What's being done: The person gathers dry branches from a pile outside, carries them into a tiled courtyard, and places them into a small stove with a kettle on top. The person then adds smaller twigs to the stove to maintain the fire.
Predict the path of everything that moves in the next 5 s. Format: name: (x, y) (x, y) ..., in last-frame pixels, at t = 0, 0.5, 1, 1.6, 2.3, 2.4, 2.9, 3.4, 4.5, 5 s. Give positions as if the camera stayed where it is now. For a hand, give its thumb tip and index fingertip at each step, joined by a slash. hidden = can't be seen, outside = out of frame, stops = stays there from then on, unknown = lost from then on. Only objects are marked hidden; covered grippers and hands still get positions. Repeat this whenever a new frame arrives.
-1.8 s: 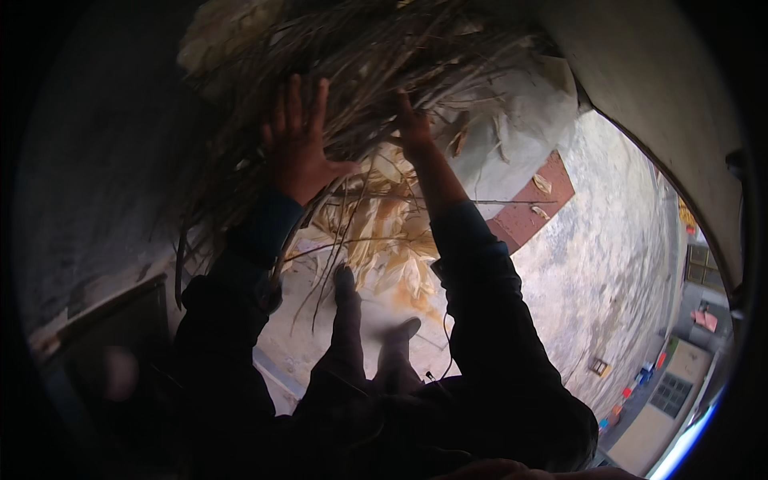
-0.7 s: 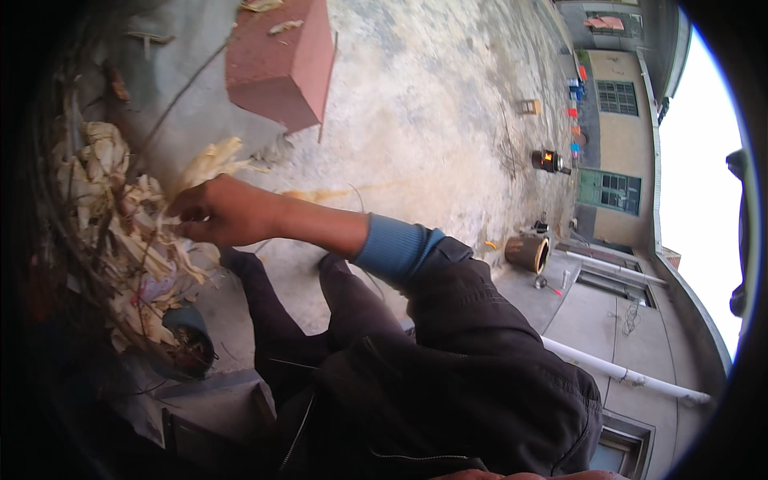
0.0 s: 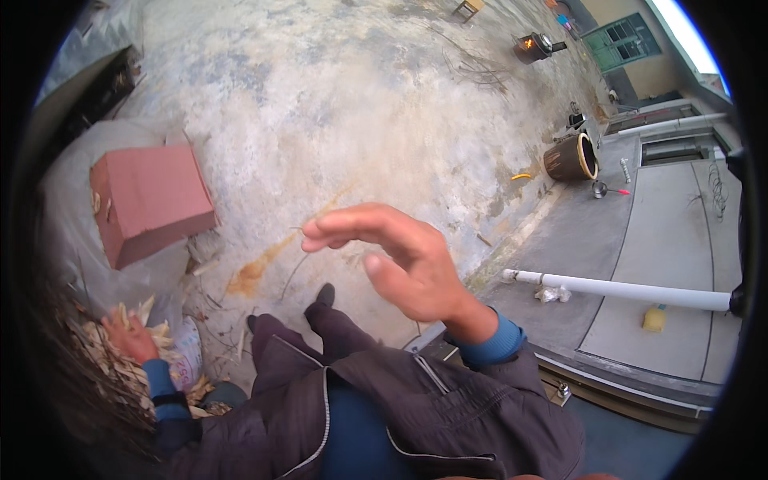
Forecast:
long thick branch: hidden hidden hidden (470, 57) (470, 57) (470, 57) (470, 57) (470, 57) (470, 57) (477, 83)
left hand: (129, 313)/(112, 307) (256, 193)/(241, 180) (331, 43)/(324, 34) (330, 26)/(314, 27) outside outside outside outside (506, 24)/(505, 22) (499, 29)/(499, 31)
right hand: (364, 252)/(327, 219) (608, 4)/outside outside (500, 20)/(491, 21) (494, 62)/(490, 64) (496, 53)/(492, 56) (509, 56)/(506, 57) (503, 34)/(499, 36) (476, 34)/(472, 36) (462, 67)/(462, 73)

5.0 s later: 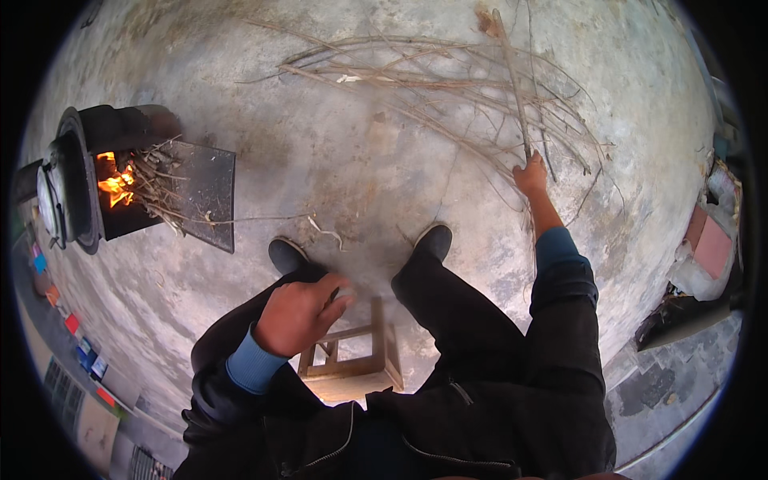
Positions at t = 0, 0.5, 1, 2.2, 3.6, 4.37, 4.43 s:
long thick branch: (517, 102) (524, 108) (580, 367) (415, 376) (251, 306) (241, 316) (248, 320)
left hand: (347, 304)/(342, 287) (391, 259)/(403, 219) (399, 274)/(409, 227) (157, 306)/(149, 290) (190, 149)/(177, 152) (173, 153)/(164, 153) (175, 163)/(168, 157)
right hand: (516, 165)/(536, 151) (529, 175)/(535, 169) (561, 304)/(572, 303) (539, 367)/(549, 356) (346, 305)/(343, 272) (374, 335)/(372, 313) (394, 347)/(394, 328)

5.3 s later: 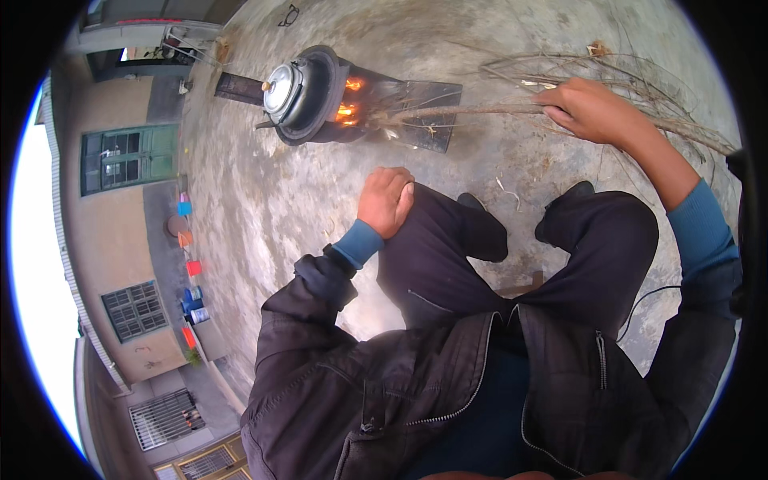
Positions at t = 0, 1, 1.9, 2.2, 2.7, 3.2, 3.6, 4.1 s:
long thick branch: (516, 109) (495, 94) (509, 97) (501, 95) (473, 107) (475, 111) (489, 108) (489, 108)
left hand: (411, 189)/(411, 181) (406, 181)/(413, 174) (405, 182)/(414, 174) (408, 183)/(415, 174) (402, 189)/(408, 178) (399, 183)/(406, 175) (403, 180)/(410, 173) (414, 173)/(415, 167)
right hand: (551, 111)/(541, 100) (509, 91)/(512, 87) (551, 99)/(542, 86) (540, 99)/(526, 84) (433, 108)/(429, 101) (425, 113)/(429, 105) (642, 106)/(652, 119) (620, 189)/(635, 164)

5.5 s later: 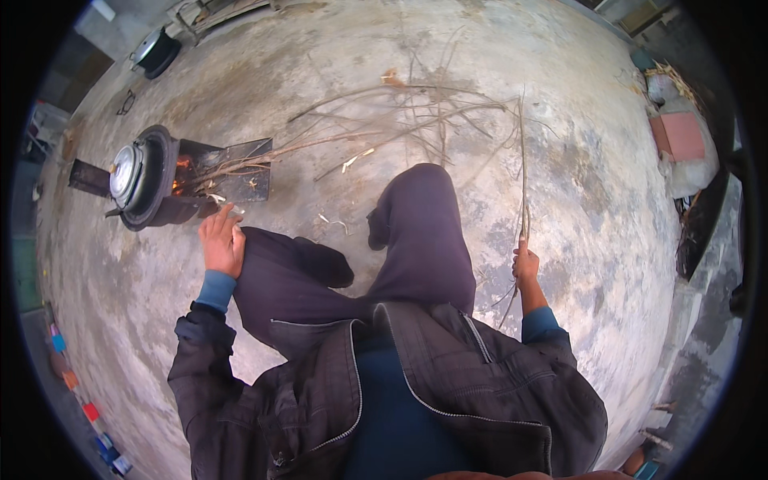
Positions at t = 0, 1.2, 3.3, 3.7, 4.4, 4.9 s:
slender dry branch: (524, 198) (302, 141) (254, 175) stops
forked dry branch: (442, 120) (442, 120) (442, 120) (442, 120) (436, 105) (534, 131)
left hand: (235, 230)/(238, 219) (289, 282)/(291, 271) (236, 226)/(239, 211) (231, 231)/(233, 215) (234, 226)/(232, 222) (231, 233)/(233, 223)
right hand: (521, 237)/(513, 253) (372, 170)/(385, 140) (424, 93)/(424, 92) (456, 194)/(460, 193) (421, 172)/(429, 172) (513, 197)/(516, 203)

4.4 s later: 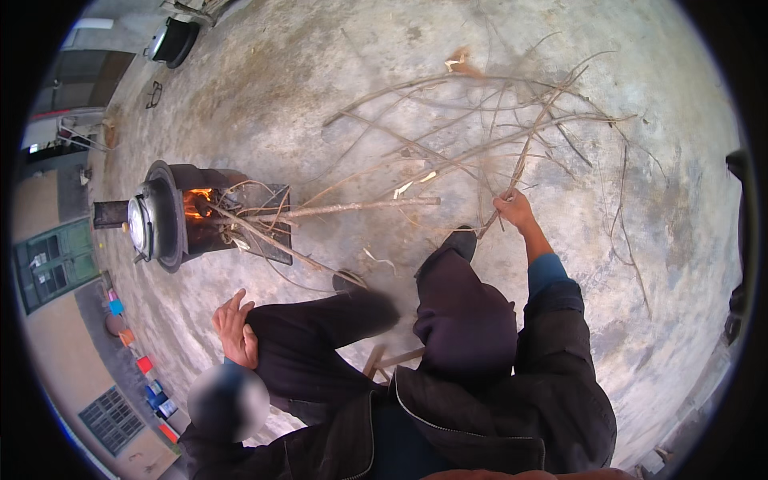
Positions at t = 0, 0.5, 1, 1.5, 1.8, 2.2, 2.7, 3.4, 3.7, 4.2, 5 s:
forked dry branch: (528, 142) (647, 240) hidden outside outside hidden hidden (304, 455) (243, 416) (268, 255) (291, 210)
thin straight twig: hidden (591, 192) (675, 194) (170, 381) (151, 375) (107, 347) (163, 418) (110, 406) (110, 389) (145, 384) (174, 391)
left hand: (250, 324)/(251, 307) (251, 320)/(252, 304) (321, 378)/(331, 316) (246, 465)/(303, 400) (170, 396)/(213, 364) (155, 366)/(175, 342) (230, 462)/(255, 396) (135, 419)/(158, 401) (119, 395)/(137, 372) (145, 376)/(160, 361) (167, 379)/(182, 370)
right hand: (496, 199)/(506, 197) (597, 275)/(599, 280) (662, 359)/(658, 354) outside/(468, 460) outside/(429, 443) outside outside outside (537, 422)/(560, 397) (442, 347)/(441, 303) (256, 228)/(263, 219)

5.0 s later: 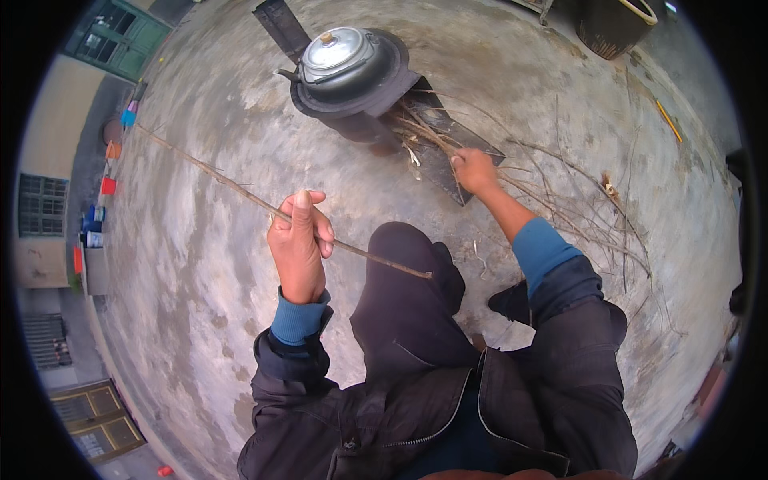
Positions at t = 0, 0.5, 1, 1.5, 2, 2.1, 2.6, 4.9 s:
forked dry branch: (486, 172) (469, 170) (469, 170) (469, 170) hidden hidden hidden hidden
thin straight twig: (276, 212) (394, 158) (553, 235) (500, 152) (448, 105) hidden hidden hidden
thin bent twig: (612, 365) (612, 365) (612, 365) (612, 365) (612, 365) (612, 365) (612, 365) (737, 301)
left hand: (300, 191)/(322, 199) (431, 162)/(453, 175) (557, 247)/(552, 268) (421, 226)/(418, 213) (411, 216)/(415, 210) (412, 212)/(415, 207) (432, 202)/(434, 199) (581, 268)/(578, 253)
right hand: (453, 158)/(456, 158) (490, 185)/(474, 193) (599, 296)/(590, 290) (523, 182)/(521, 185) (447, 128)/(453, 120) (452, 126)/(454, 116) (640, 281)/(639, 273) unknown

